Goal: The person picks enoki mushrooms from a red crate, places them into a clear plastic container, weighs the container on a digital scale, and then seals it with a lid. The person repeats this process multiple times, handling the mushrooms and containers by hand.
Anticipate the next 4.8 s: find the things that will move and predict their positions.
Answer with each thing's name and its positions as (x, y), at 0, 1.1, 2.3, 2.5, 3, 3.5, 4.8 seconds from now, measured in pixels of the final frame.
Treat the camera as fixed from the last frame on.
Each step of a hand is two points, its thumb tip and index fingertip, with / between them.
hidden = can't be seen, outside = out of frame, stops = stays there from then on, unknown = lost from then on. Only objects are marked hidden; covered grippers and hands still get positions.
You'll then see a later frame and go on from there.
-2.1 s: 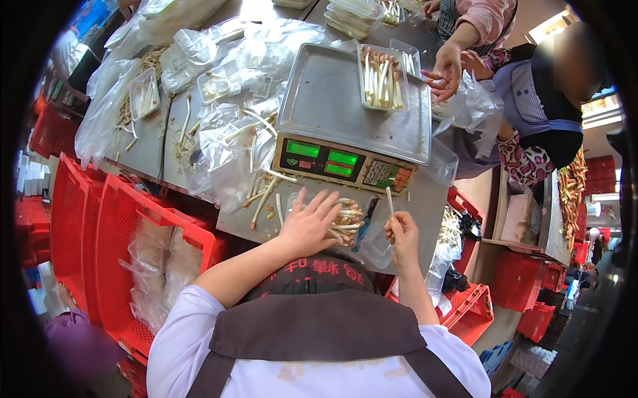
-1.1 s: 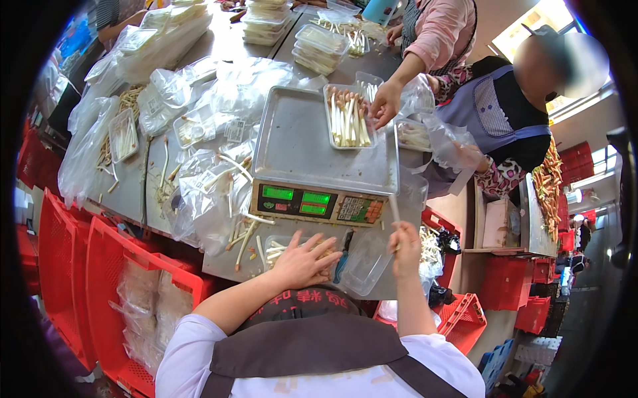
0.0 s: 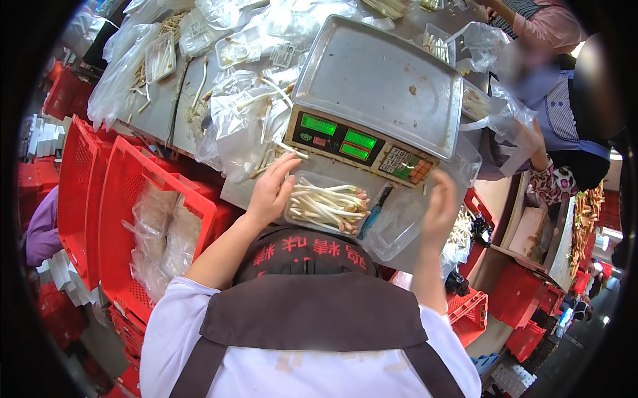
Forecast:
clear plastic container of mushrooms: (327, 204) (315, 207) (313, 206) (326, 208) stops
left hand: (298, 181)/(302, 161) (291, 202)/(294, 177) (297, 190)/(297, 167) (307, 191)/(304, 163) (324, 203)/(329, 177) (318, 210)/(326, 183) (309, 214)/(321, 186)
right hand: (435, 185)/(435, 170) (334, 221)/(347, 186) (328, 221)/(333, 189) (342, 213)/(360, 181) (326, 205)/(344, 180) (329, 211)/(346, 183) (394, 263)/(397, 238)

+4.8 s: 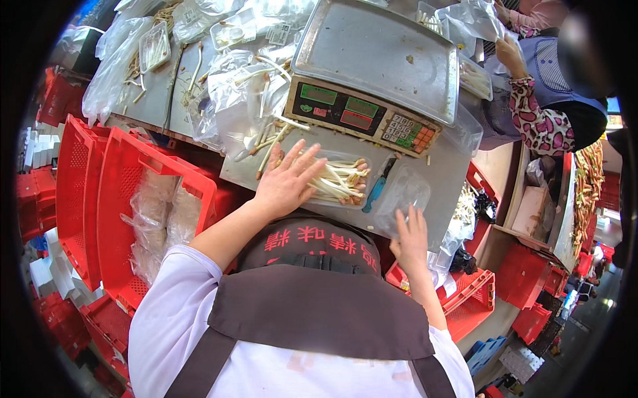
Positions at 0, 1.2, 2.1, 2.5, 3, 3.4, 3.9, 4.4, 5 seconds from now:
clear plastic container of mushrooms: (331, 179) (327, 176) (327, 180) (333, 176) (326, 176) (334, 160) (333, 169) (331, 172) (332, 174)
clear plastic lid: (402, 202) (327, 172) (328, 176) (334, 173) (324, 173) (332, 159) (332, 167) (331, 170) (332, 172)
left hand: (312, 189)/(323, 158) (293, 165)/(293, 143) (295, 174)/(298, 143) (334, 194)/(336, 154) (338, 193)/(336, 160) (347, 183)/(345, 148) (348, 193)/(346, 157) (329, 184)/(334, 152) (329, 172)/(331, 145)
right hand: (401, 238)/(403, 211) (371, 172)/(373, 153) (368, 171)/(367, 160) (364, 168)/(367, 156) (337, 181)/(346, 154) (355, 161)/(366, 137) (354, 172)/(371, 147) (342, 172)/(361, 144) (366, 168)/(368, 160)

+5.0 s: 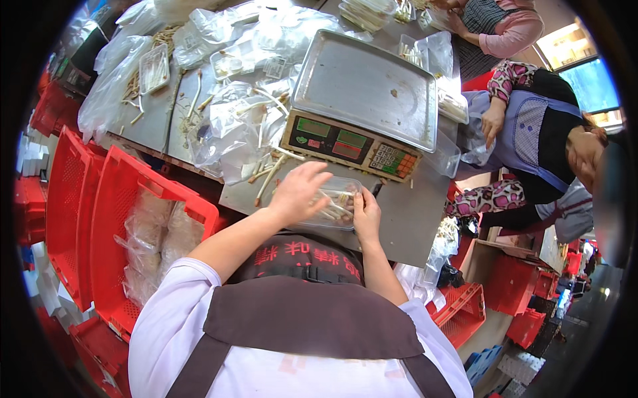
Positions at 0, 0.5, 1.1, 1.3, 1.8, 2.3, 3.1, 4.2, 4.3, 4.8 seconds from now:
clear plastic container of mushrooms: (325, 201) (321, 204) (318, 206) (318, 201) (332, 205) (382, 203) (377, 221) (345, 204) (346, 204) (356, 201)
clear plastic lid: (326, 199) (322, 202) (319, 204) (320, 199) (331, 208) (375, 220) (371, 236) (351, 212) (352, 215) (364, 210)
left hand: (324, 199)/(326, 174) (335, 223)/(335, 184) (333, 225)/(334, 184) (331, 211)/(332, 178) (345, 167)/(349, 163) (354, 206)/(368, 164) (370, 229)/(373, 183) (322, 219)/(319, 185) (323, 230)/(317, 186) (325, 233)/(319, 192)
right hand: (356, 195)/(357, 187) (355, 198)/(351, 201) (346, 224)/(344, 227) (348, 221)/(347, 224) (359, 209)/(365, 209) (396, 243)/(412, 190) (384, 250)/(408, 210) (393, 188)/(369, 180) (395, 190)/(371, 178) (400, 193)/(381, 173)

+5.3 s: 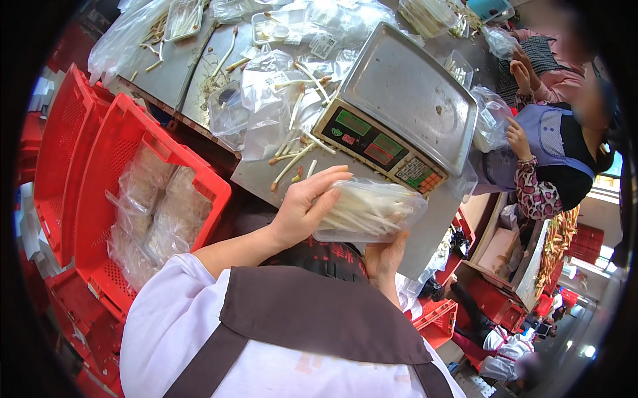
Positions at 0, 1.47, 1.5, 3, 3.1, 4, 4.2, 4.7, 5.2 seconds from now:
clear plastic container of mushrooms: (367, 211) (364, 232) (362, 227) (344, 202) (343, 204) (271, 173) (268, 169) (266, 161) (269, 160)
clear plastic lid: (367, 216) (365, 230) (363, 225) (346, 200) (345, 202) (264, 171) (260, 166) (258, 157) (262, 155)
left hand: (337, 195)/(347, 176) (339, 224)/(354, 210) (338, 213)/(352, 200) (354, 196)/(349, 171) (355, 199)/(349, 175) (246, 145)/(272, 132) (241, 138)/(276, 126) (242, 130)/(277, 119) (248, 120)/(286, 110)
right hand: (410, 232)/(397, 210) (413, 236)/(396, 220) (411, 228)/(393, 216) (379, 192)/(383, 186) (382, 191)/(382, 190) (326, 89)/(328, 91) (326, 89)/(327, 91) (323, 92)/(330, 95) (320, 78)/(322, 77)

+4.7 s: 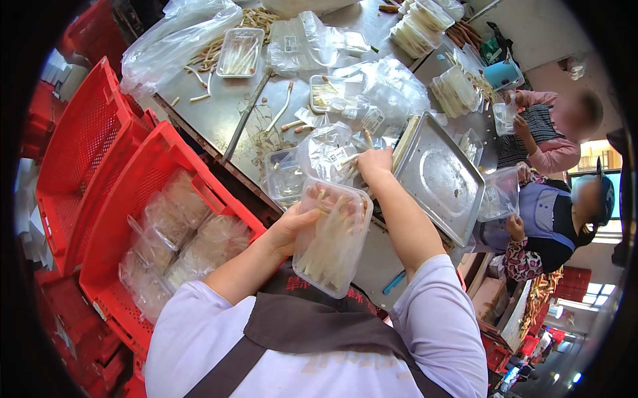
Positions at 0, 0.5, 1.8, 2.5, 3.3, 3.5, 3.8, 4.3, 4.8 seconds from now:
clear plastic container of mushrooms: (331, 239) (338, 240) (400, 292) (393, 278) (412, 282) (398, 279) (395, 281) (391, 276) (384, 277)
clear plastic lid: (333, 240) (340, 241) (375, 281) (375, 268) (382, 299) (398, 296) (415, 284) (424, 286) (424, 286)
left hand: (316, 211)/(338, 199) (325, 205)/(350, 195) (361, 247)/(379, 233) (382, 252)/(381, 231) (372, 284)/(375, 242) (358, 280)/(364, 249) (352, 268)/(370, 246) (361, 279)/(371, 249) (357, 279)/(371, 250)
right hand: (360, 163)/(365, 166) (363, 154)/(365, 152) (391, 264)/(384, 268) (395, 271)/(398, 263) (397, 304)/(399, 302) (415, 303)/(414, 302) (429, 291)/(429, 288) (376, 270)/(398, 250) (372, 277)/(389, 258)

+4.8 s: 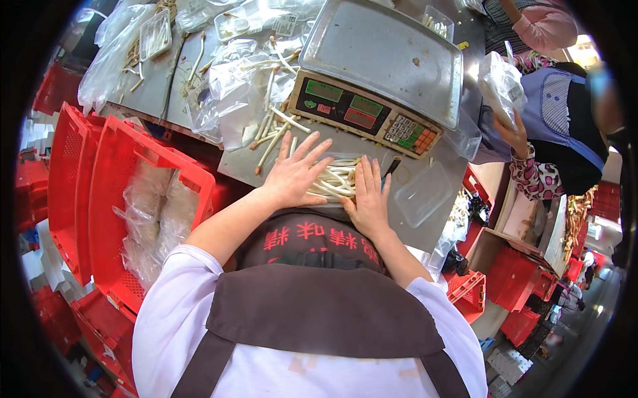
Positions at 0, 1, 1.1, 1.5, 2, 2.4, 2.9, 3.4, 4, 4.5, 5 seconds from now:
blue-handled knife: (391, 169) (391, 169) (391, 169) (391, 169) (391, 169) (391, 169) (391, 169) (391, 169) (391, 174) (398, 165) (409, 180)
single long mushroom: hidden hidden hidden hidden hidden hidden hidden hidden (328, 141) (354, 166) (367, 173)
left hand: (322, 199)/(329, 158) (314, 192)/(315, 182) (311, 188)/(311, 182) (291, 176)/(291, 170) (309, 169)/(307, 166) (302, 166)/(302, 160) (326, 189)/(333, 158) (292, 164)/(294, 155) (300, 112)/(316, 111) (348, 181)/(368, 153) (360, 183)/(366, 190)
right hand: (345, 194)/(359, 165) (372, 181)/(375, 177) (369, 181)/(372, 176) (368, 180)/(368, 173) (370, 186)/(368, 178) (357, 184)/(359, 164) (368, 188)/(372, 169) (372, 186)/(376, 176) (380, 190)/(393, 173) (365, 170)/(372, 154) (391, 190)/(388, 182)

